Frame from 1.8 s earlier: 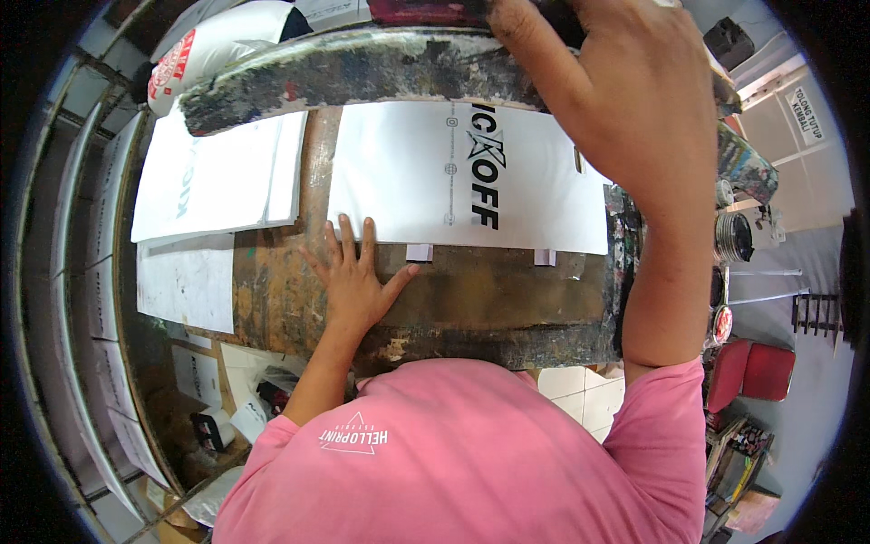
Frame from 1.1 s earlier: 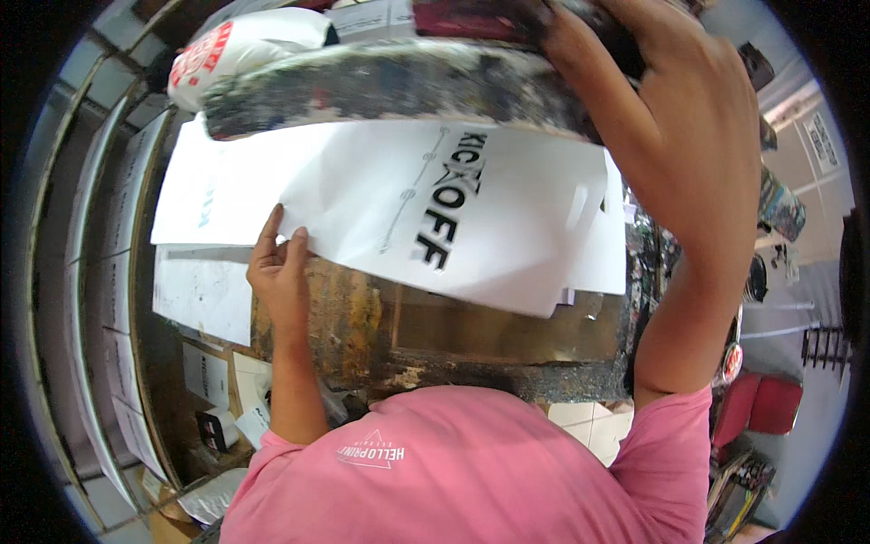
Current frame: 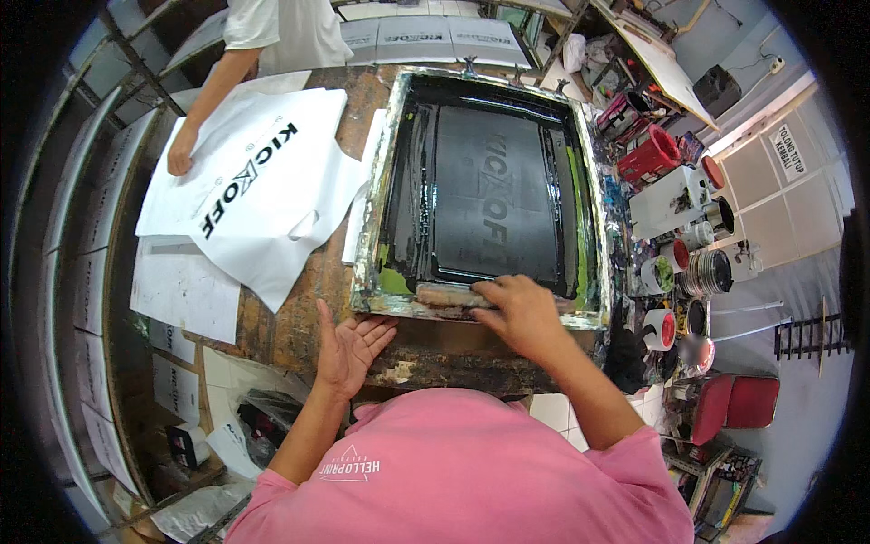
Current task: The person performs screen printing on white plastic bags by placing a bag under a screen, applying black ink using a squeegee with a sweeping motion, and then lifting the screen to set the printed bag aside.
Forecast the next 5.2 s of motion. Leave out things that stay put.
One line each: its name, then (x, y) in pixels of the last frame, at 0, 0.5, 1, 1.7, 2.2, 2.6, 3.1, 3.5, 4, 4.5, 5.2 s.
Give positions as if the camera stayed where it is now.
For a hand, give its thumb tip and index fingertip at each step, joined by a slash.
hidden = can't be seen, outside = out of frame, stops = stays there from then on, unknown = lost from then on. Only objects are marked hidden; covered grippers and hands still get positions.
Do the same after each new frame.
ink-stained screen printing frame: (489, 190) (481, 192) (478, 193) (515, 182) (529, 107) (525, 42) (494, 67) (497, 110) (489, 187) (483, 194) (498, 187)
wooden squeegee: (489, 298) (489, 175) (486, 113) (523, 257) (539, 55) (540, 42) (541, 27) (544, 82) (486, 301) (490, 133) (503, 231)
white KICKOFF plastic bag: (359, 204) (359, 204) (359, 204) (425, 206) (476, 209) (480, 196) (356, 213) (261, 175) stops
left hand: (313, 298)/(375, 301) (317, 328)/(359, 333) (313, 337)/(357, 328) (270, 309)/(344, 277) (419, 295)/(381, 246) (418, 233)/(385, 197) (230, 224)/(214, 197) (269, 234)/(272, 188) (316, 298)/(370, 311) (312, 308)/(365, 320) (310, 303)/(364, 298)
right hand: (477, 311)/(484, 286) (474, 187)/(478, 168) (467, 115)/(476, 105) (497, 272)/(518, 244) (557, 50)/(593, 82) (565, 1)/(600, 46) (558, 26)/(582, 25) (547, 97)/(587, 25) (469, 316)/(472, 286) (472, 141)/(480, 128) (481, 239)/(501, 221)

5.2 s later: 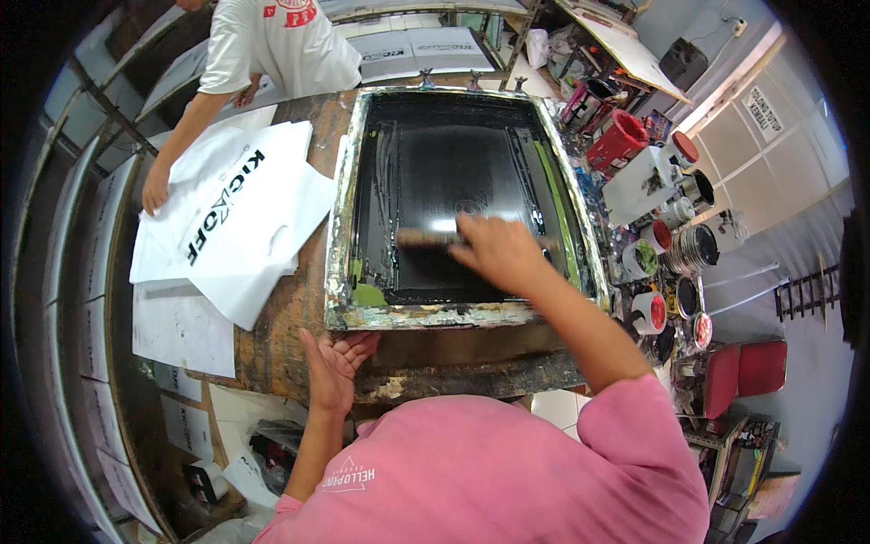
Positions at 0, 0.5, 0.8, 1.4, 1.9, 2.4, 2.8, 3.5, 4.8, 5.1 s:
ink-stained screen printing frame: (462, 197) (456, 161) (453, 100) (457, 60) (445, 64) (464, 182) (456, 202) (450, 207) (414, 79) (412, 62)
wooden squeegee: (473, 239) (488, 126) (461, 53) (408, 20) (462, 146) (490, 229) (462, 294) (453, 119) hidden hidden
white KICKOFF plastic bag: (337, 213) (337, 213) (454, 210) (444, 201) (295, 251) (250, 227) (250, 227) (250, 227) hidden hidden
white KICKOFF plastic bag: hidden hidden hidden (338, 169) (338, 169) (338, 169) (338, 169) (338, 169) (448, 213) (451, 206)
left hand: (296, 331)/(348, 320) (318, 310)/(325, 236) (399, 313)/(353, 271) (330, 238)/(311, 219) (183, 272)/(171, 250) (237, 329)/(314, 271) (304, 326)/(354, 335) (299, 331)/(349, 335) (403, 313)/(357, 272) (390, 250)/(363, 221)
right hand: (453, 249)/(470, 230) (481, 128)/(506, 104) (481, 41)/(528, 72) outside/(537, 43) (479, 5)/(523, 40) (469, 242)/(486, 187) (446, 314)/(446, 285) (431, 124)/(441, 114) (460, 12)/(506, 44) outside/(513, 32)

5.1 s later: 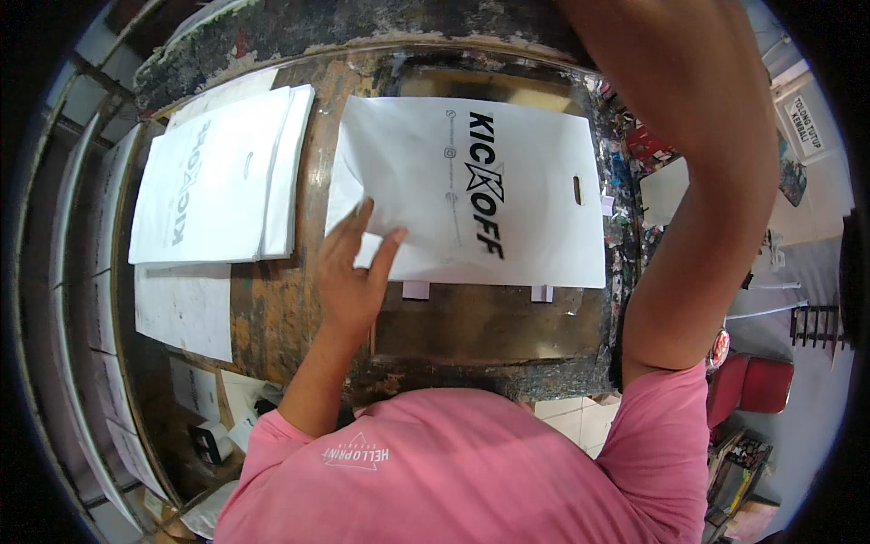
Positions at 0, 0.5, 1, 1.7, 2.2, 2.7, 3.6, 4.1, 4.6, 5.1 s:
ink-stained screen printing frame: (408, 20) (412, 83) (413, 141) (473, 183) (469, 179) (472, 179) (433, 51) outside (403, 40) (418, 42)
wooden squeegee: hidden (486, 1) (491, 101) (477, 238) (477, 75) (491, 208) outside outside outside outside
white KICKOFF plastic bag: (469, 188) (358, 218) (235, 210) (235, 210) (235, 210) (235, 210) hidden hidden hidden hidden
white KICKOFF plastic bag: hidden (342, 172) (342, 172) (342, 172) (342, 172) (342, 172) (469, 189) (465, 181) (462, 186) (458, 187)
left hand: (393, 242)/(363, 208) (217, 237)/(207, 215) (272, 289)/(265, 201) (313, 312)/(367, 315) (306, 320)/(360, 318) (300, 322)/(360, 312) (403, 302)/(356, 255) (341, 228)/(325, 207) (332, 222)/(313, 217) (319, 225)/(304, 220)
right hand: outside (523, 6)/outside (525, 124)/(557, 26) (466, 257)/(467, 232) (456, 82)/(466, 72) (466, 219)/(485, 199) outside/(577, 13) outside outside/(586, 7) outside/(589, 30)

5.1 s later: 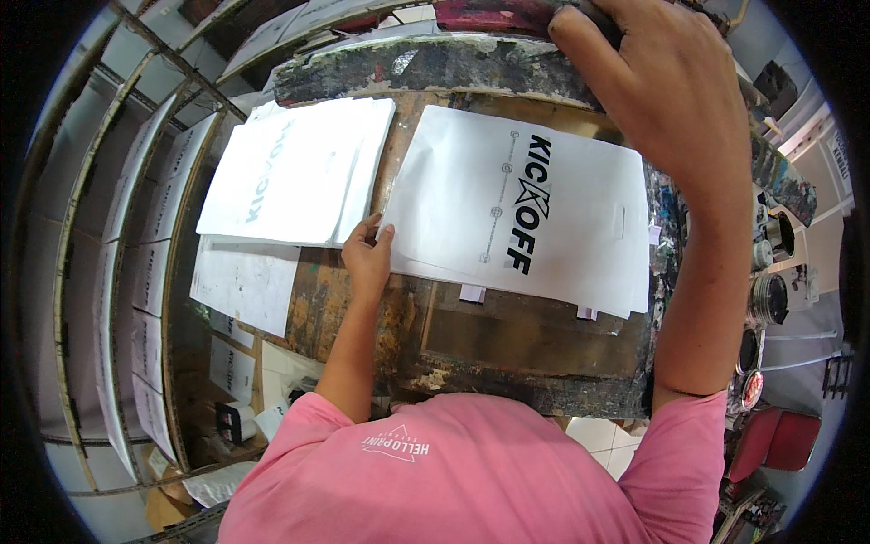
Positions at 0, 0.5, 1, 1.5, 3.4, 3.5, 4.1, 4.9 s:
ink-stained screen printing frame: (496, 71) (481, 64) (499, 65) (487, 71) (535, 123) (526, 151) (534, 206) (529, 205)
wooden squeegee: (544, 16) (538, 14) (554, 14) (541, 15) (532, 102) (532, 103) (526, 299) (538, 119)
white KICKOFF plastic bag: (519, 208) (520, 211) (530, 205) (380, 208) (242, 175) (242, 175) (242, 175) hidden
left hand: (390, 226)/(376, 219) (386, 233)/(378, 230) (408, 159)/(405, 163) (241, 203)/(242, 207) (372, 294)/(428, 204) (319, 293)/(404, 210) (361, 300)/(414, 319) (350, 309)/(404, 314)
right hand: (578, 17)/(614, 65) (584, 13)/(614, 56) (565, 2)/outside (574, 5)/(609, 46) (567, 71)/(618, 119) (562, 119)/(600, 131) (508, 313)/(514, 285) (515, 122)/(528, 113)

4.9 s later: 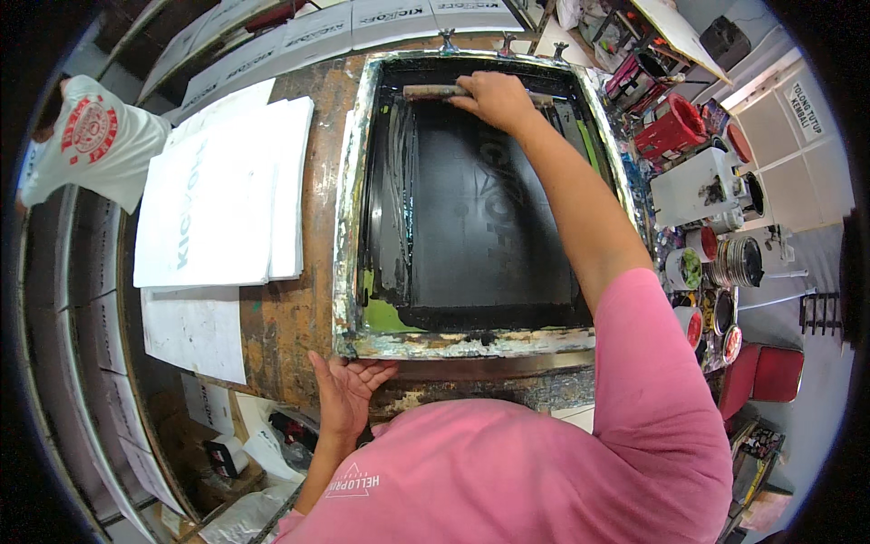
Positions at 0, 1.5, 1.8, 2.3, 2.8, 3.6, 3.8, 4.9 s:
ink-stained screen printing frame: (478, 197) (503, 30) (433, 25) (481, 181) (486, 193) (479, 193) (485, 198) (471, 42)
wooden squeegee: (477, 95) outside (471, 26) (533, 124) (497, 315) (477, 89) (486, 141) outside
white KICKOFF plastic bag: (344, 177) (483, 206) (343, 236) (60, 313) (60, 313) (60, 313) (60, 313) hidden
white KICKOFF plastic bag: hidden hidden (343, 190) (343, 190) (343, 190) (343, 190) (343, 190) (487, 205)
left hand: (303, 351)/(361, 338) (335, 250)/(318, 227) (212, 284)/(197, 268) (233, 326)/(251, 257) (319, 332)/(375, 328) (308, 351)/(367, 339) (305, 351)/(365, 335) (419, 293)/(368, 247)
right hand: (451, 101)/(465, 89) outside/(632, 6) outside (540, 145)/(562, 66) (481, 335)/(483, 304) (452, 97)/(466, 86) (460, 151)/(476, 137) outside/(621, 20)

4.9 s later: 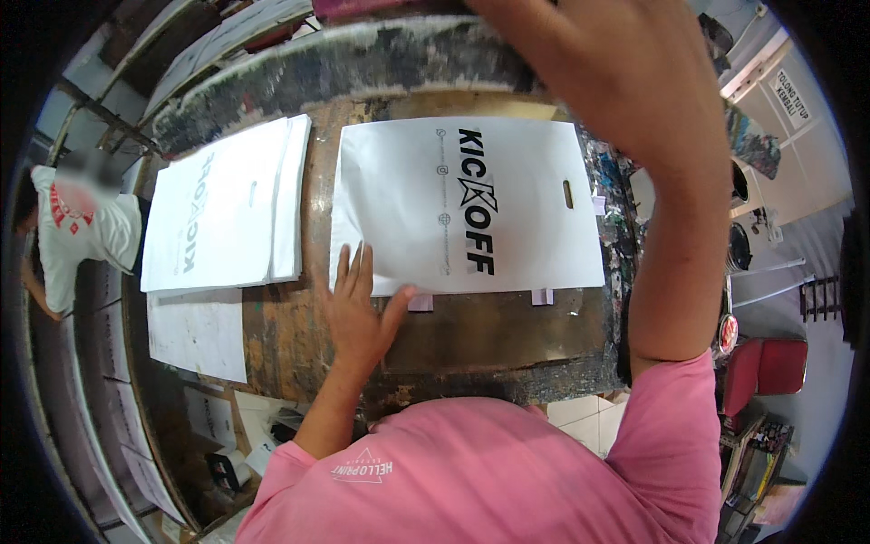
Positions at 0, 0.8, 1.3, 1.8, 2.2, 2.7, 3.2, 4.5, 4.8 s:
ink-stained screen printing frame: (415, 57) (397, 78) (434, 146) (469, 196) (468, 196) (465, 202) (476, 200) (373, 35) (386, 95)
wooden squeegee: (381, 5) outside (483, 91) (484, 309) (468, 132) (454, 112) (499, 292) hidden (445, 13)
white KICKOFF plastic bag: (466, 204) (302, 248) (205, 290) (205, 290) (205, 290) (205, 290) hidden hidden hidden
white KICKOFF plastic bag: hidden (337, 205) (337, 205) (337, 205) (337, 205) (337, 205) hidden (463, 199) (377, 236)
left hand: (408, 288)/(361, 247) (197, 283)/(188, 268) (253, 281)/(258, 229) (321, 331)/(378, 331) (322, 340)/(373, 337) (321, 350)/(365, 338) (277, 349)/(341, 316) (383, 231)/(353, 207) (251, 284)/(234, 264)
right hand: outside/(532, 20) outside/(527, 11) (508, 107)/(540, 29) (469, 325)/(471, 295) (447, 146)/(455, 131) (433, 123)/(447, 112) (478, 305)/(498, 273) outside/(525, 7) (495, 15)/(541, 37)

